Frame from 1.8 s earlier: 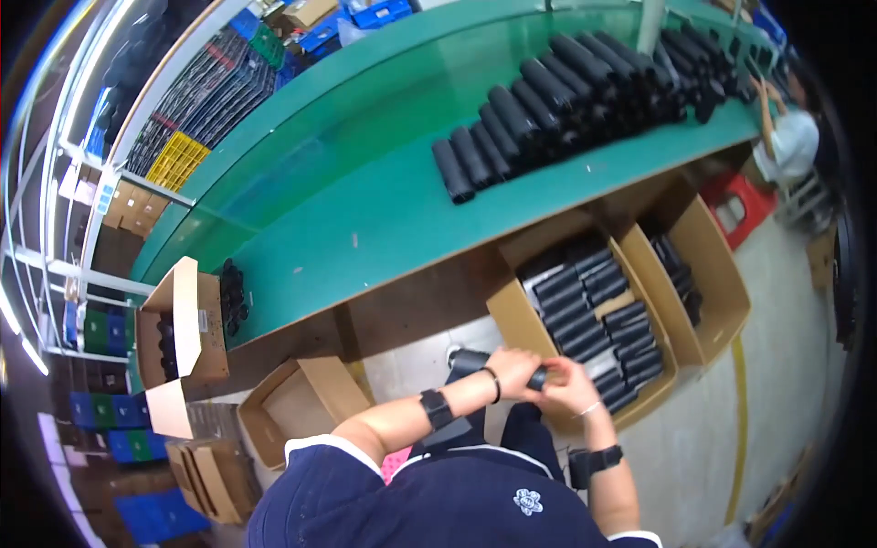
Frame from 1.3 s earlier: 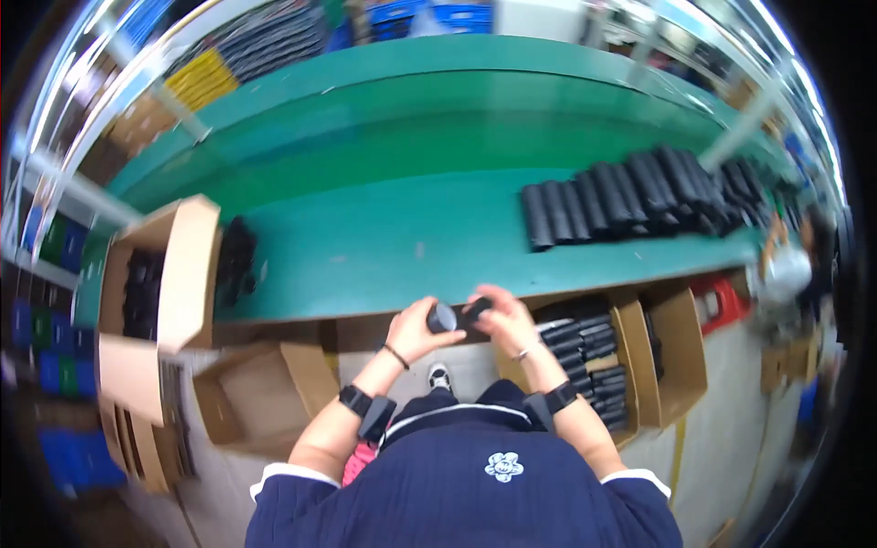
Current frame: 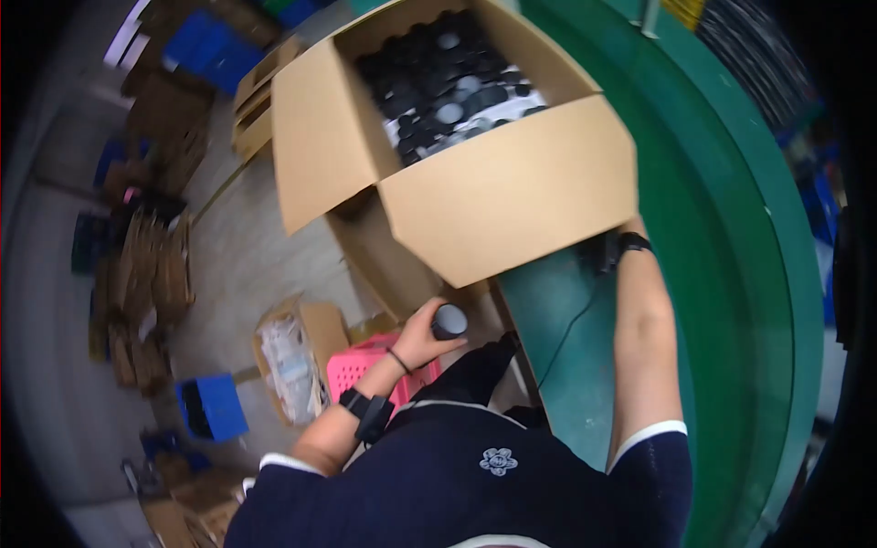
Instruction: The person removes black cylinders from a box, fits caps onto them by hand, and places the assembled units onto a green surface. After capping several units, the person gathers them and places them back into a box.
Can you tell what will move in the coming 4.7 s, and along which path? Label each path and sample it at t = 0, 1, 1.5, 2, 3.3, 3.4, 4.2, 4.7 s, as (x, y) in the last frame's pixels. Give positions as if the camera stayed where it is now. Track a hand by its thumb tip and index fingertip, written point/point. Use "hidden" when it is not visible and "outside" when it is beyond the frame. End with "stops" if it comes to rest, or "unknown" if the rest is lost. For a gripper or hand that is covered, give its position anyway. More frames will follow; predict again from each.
black cylinder: (448, 323) (618, 418) (636, 469) (641, 463) (637, 479) stops
round black cap: hidden (662, 443) (657, 515) (659, 519) (646, 499) (646, 499) (639, 491) (635, 477)
left hand: (461, 339)/(446, 307) (608, 447)/(637, 412) (632, 484)/(658, 458) (642, 479)/(663, 451) (633, 503)/(652, 478) (633, 503)/(651, 478) (629, 498)/(650, 480) (627, 494)/(659, 467)
right hand: (590, 182)/(596, 175) (677, 460)/(682, 423) (663, 530)/(672, 503) (661, 534)/(676, 510) (630, 505)/(656, 495) (629, 506)/(655, 495) (631, 501)/(652, 489) (636, 484)/(645, 469)

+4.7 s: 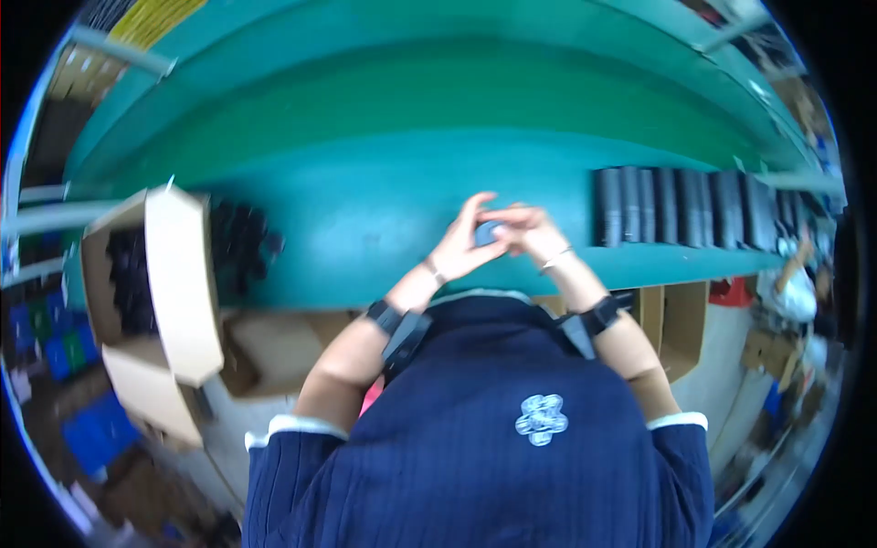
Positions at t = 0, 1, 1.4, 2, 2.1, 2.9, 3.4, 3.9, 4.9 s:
black cylinder: (486, 234) (530, 138) (476, 77) (591, 92) stops
bunch of black cylinders: hidden hidden (582, 323) (582, 323) (582, 323) (582, 325) (589, 328) (597, 329) (637, 371)
left hand: (505, 248)/(492, 198) (535, 143)/(516, 118) (492, 74)/(466, 69) (612, 238)/(611, 234) (608, 308)/(608, 307) (575, 295)/(573, 275) (588, 318)/(582, 298) (595, 319)/(585, 318) (607, 361)/(605, 348)
right hand: (496, 234)/(485, 218) (581, 264)/(567, 245) (578, 344)/(579, 337) (518, 419)/(516, 419) (533, 406)/(529, 408) (574, 349)/(578, 359) (574, 344)/(576, 345) (584, 341)/(579, 334) (628, 394)/(622, 361)

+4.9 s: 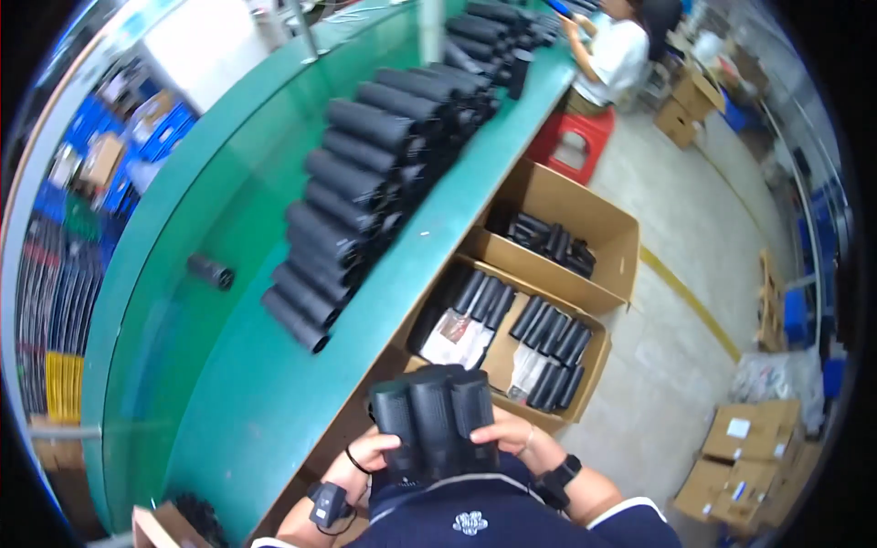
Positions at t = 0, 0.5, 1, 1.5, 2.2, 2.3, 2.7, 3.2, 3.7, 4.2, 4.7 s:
bunch of black cylinders: (433, 422) (230, 427) (220, 417) (241, 404) (229, 409) (229, 412) (229, 418) (232, 396) (231, 400) stops
black cylinder: hidden hidden (216, 416) (230, 406) (226, 406) (225, 405) (220, 362) (256, 361) (249, 366) stops
left hand: (398, 438)/(419, 412) (218, 443)/(234, 427) (213, 439)/(220, 425) (225, 431)/(209, 427) (225, 429)/(196, 427) (229, 431)/(196, 431) (252, 459)/(199, 431) (230, 444)/(198, 428) (217, 428)/(190, 420) (454, 371)/(458, 349) (522, 318)/(511, 313)
right hand: (472, 439)/(452, 405) (220, 418)/(229, 405) (209, 393)/(220, 396) (248, 382)/(260, 340) (231, 400)/(229, 367) (219, 417)/(215, 383) (223, 396)/(216, 352) (262, 383)/(255, 345) (382, 401)/(379, 386) (546, 417)/(543, 418) (580, 364)/(588, 363)

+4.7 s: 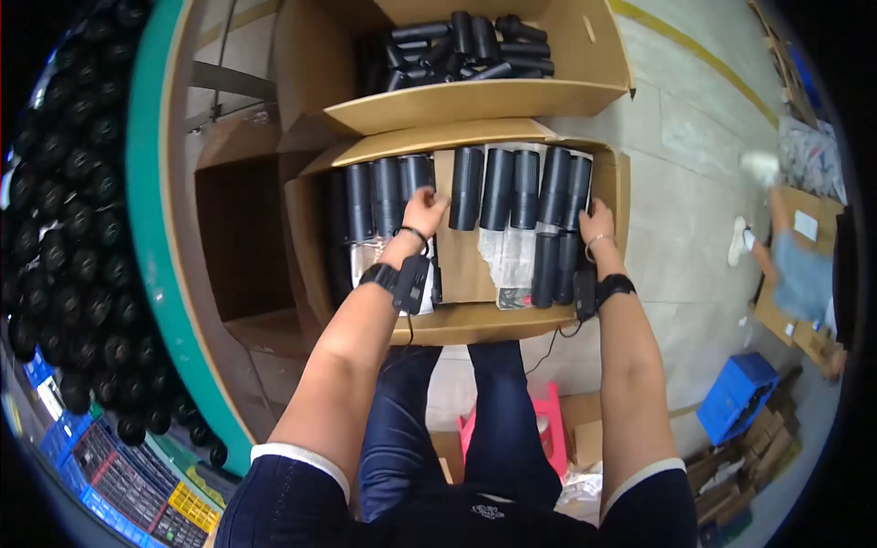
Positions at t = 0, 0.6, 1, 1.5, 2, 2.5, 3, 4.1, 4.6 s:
bunch of black cylinders: (522, 189) (528, 187) (520, 197) (510, 285) (388, 505) outside (261, 530) (273, 518) (274, 516)
left hand: (449, 199)/(434, 194) (503, 184)/(486, 167) (497, 185)/(506, 193) (493, 312)/(497, 260) (361, 541)/(350, 469) outside/(289, 545) (260, 542)/(259, 526) (269, 525)/(272, 524) (273, 523)/(266, 525)
right hand: (581, 210)/(593, 201) (567, 191)/(562, 183) (556, 210)/(540, 189) (540, 325)/(536, 241) (431, 531)/(396, 441) outside/(270, 530) (257, 536)/(251, 519) (249, 516)/(223, 494) (258, 528)/(232, 505)

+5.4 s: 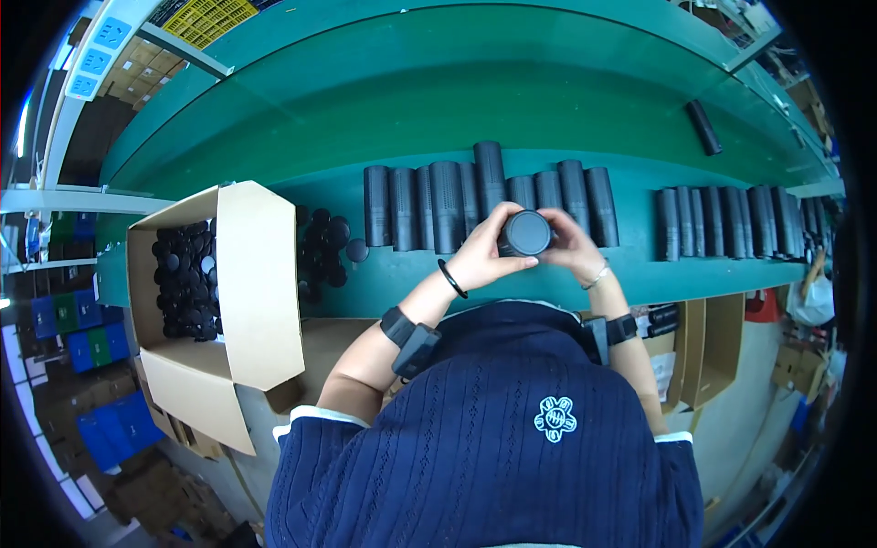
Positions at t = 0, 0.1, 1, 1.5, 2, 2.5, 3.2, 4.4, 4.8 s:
black cylinder: (525, 234) (528, 243) (528, 267) (498, 259) (540, 236) (646, 250) (686, 133) (718, 122) (718, 122)
black cylinder: (602, 205) (602, 205) (602, 205) (602, 205) (602, 205) (602, 205) (602, 205) (621, 209) (637, 237)
left hand: (535, 267)/(530, 210) (530, 270)/(525, 217) (512, 276)/(507, 243) (505, 266)/(489, 226) (469, 206)/(490, 189) (593, 270)/(602, 219) (533, 217)/(528, 207) (611, 219)/(600, 191) (626, 263)/(630, 218)
right hand: (542, 257)/(534, 218) (553, 239)/(543, 220) (528, 255)/(519, 248) (501, 246)/(491, 242) (528, 281)/(525, 231) (573, 259)/(582, 215) (633, 166)/(651, 142) (616, 232)/(621, 202) (650, 229)/(640, 215)

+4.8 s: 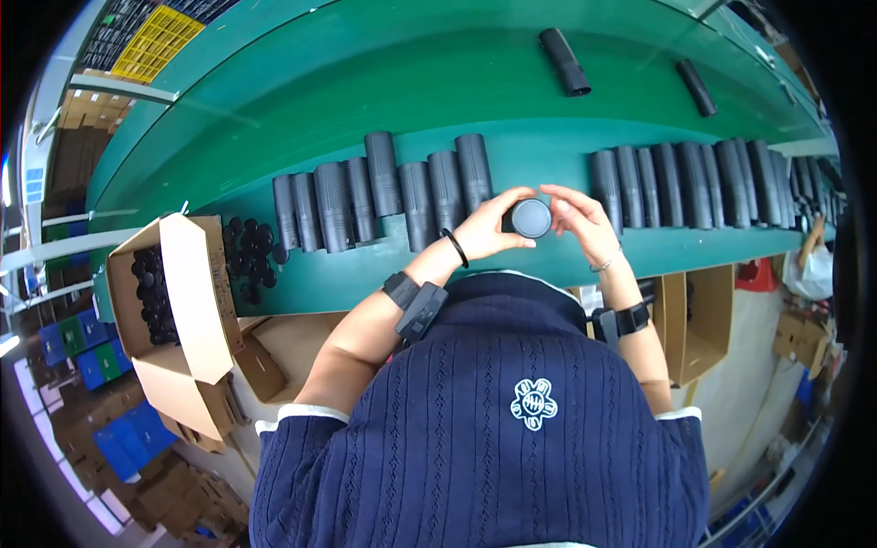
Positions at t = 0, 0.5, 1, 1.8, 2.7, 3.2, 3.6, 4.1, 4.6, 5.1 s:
black cylinder: (528, 219) (514, 212) (517, 202) (529, 80) (552, 63) stops
black cylinder: (474, 170) (474, 170) (474, 170) (479, 197) (486, 199) (485, 189) (497, 181) (488, 63) (471, 65) (471, 65)
black cylinder: (384, 174) (384, 174) (384, 174) (384, 174) (384, 174) (384, 174) (384, 174) (378, 170) (379, 160) (517, 204)
left hand: (532, 247)/(536, 195) (523, 219)/(522, 191) (474, 151)/(492, 152) (493, 199)/(473, 148) (493, 212)/(491, 175) (500, 202)/(494, 169) (469, 153)/(475, 144) (393, 149)/(370, 139) (395, 173)/(371, 129) (522, 232)/(520, 173)
right hand: (559, 206)/(546, 191) (539, 194)/(531, 191) (535, 253)/(535, 201) (532, 102)/(561, 86) (514, 193)/(505, 184) (501, 177)/(495, 172) (504, 229)/(503, 175) (490, 113)/(485, 76) (448, 177)/(442, 146) (539, 193)/(527, 175)

